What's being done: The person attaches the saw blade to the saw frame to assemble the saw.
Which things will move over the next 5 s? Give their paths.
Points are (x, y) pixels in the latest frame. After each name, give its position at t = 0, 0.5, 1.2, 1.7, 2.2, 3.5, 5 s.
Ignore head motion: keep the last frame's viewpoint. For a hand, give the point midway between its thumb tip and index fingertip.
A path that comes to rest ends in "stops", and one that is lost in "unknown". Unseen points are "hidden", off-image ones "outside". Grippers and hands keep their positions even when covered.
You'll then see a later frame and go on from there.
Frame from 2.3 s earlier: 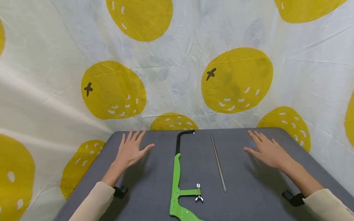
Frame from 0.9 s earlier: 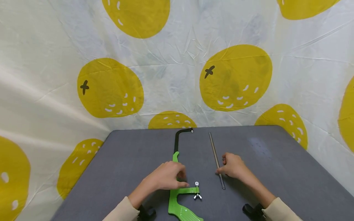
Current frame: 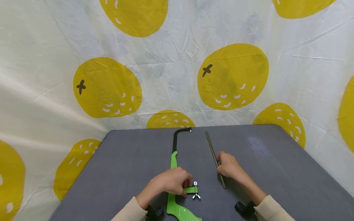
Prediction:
thin metal saw blade: (215, 159) (214, 159) (213, 158) (210, 157) (206, 153) (198, 155) (195, 155)
right hand: (223, 167) (222, 166) (220, 163) (216, 164) (212, 159) (204, 161) (201, 167)

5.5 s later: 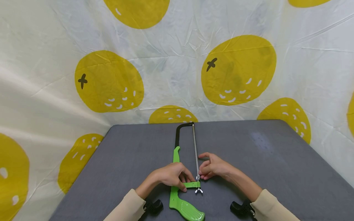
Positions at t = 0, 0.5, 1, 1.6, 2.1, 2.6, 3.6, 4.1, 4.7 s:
right hand: (203, 165) (202, 165) (202, 165) (202, 166) (207, 186) (207, 195) stops

